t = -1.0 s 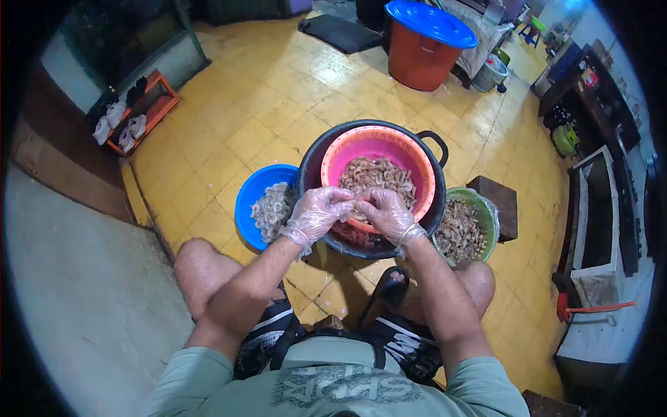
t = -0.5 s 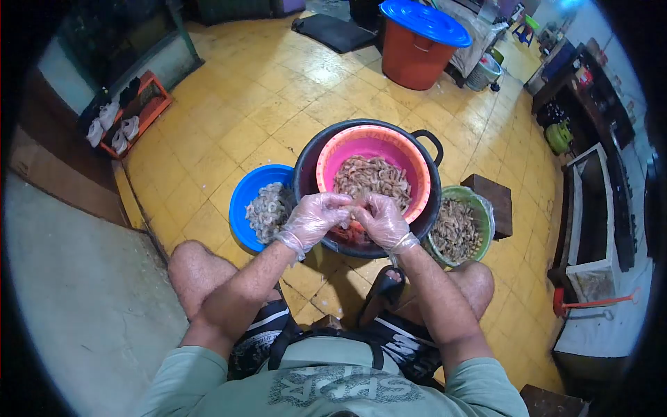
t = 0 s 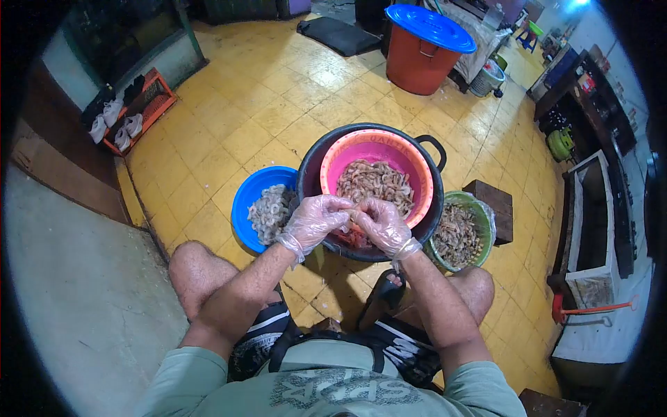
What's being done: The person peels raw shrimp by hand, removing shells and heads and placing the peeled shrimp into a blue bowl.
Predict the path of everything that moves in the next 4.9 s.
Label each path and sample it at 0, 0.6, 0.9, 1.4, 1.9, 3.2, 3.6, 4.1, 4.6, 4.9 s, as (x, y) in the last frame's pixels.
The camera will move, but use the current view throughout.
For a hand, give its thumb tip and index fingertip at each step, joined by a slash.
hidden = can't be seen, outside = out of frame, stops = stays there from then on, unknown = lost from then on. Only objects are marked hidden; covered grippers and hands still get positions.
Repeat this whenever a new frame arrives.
raw shrimp: (352, 211) (354, 212) (351, 213) (350, 214) (282, 192) hidden hidden hidden hidden hidden
left hand: (349, 216)/(351, 208) (350, 216)/(352, 208) (350, 216)/(350, 208) (345, 216)/(348, 211) (280, 193)/(277, 193) (349, 222)/(348, 214) (344, 218)/(350, 202) (334, 208)/(337, 200) (341, 210)/(341, 196) (337, 206)/(338, 196)
right hand: (355, 216)/(357, 218) (359, 215)/(360, 217) (354, 216)/(359, 221) (357, 215)/(357, 220) (351, 232)/(365, 237) (351, 211)/(347, 219) (352, 222)/(353, 218) (357, 228)/(357, 222) (348, 221)/(346, 220) (348, 220)/(346, 223)

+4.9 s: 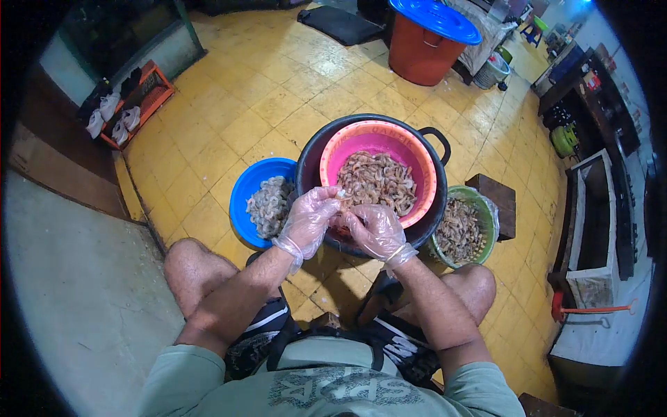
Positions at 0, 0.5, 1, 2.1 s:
raw shrimp: (342, 199) (330, 190) (348, 211) (348, 207)
left hand: (336, 201)/(338, 191) (326, 189)/(325, 177) (344, 216)/(345, 210) (343, 209)/(344, 200)

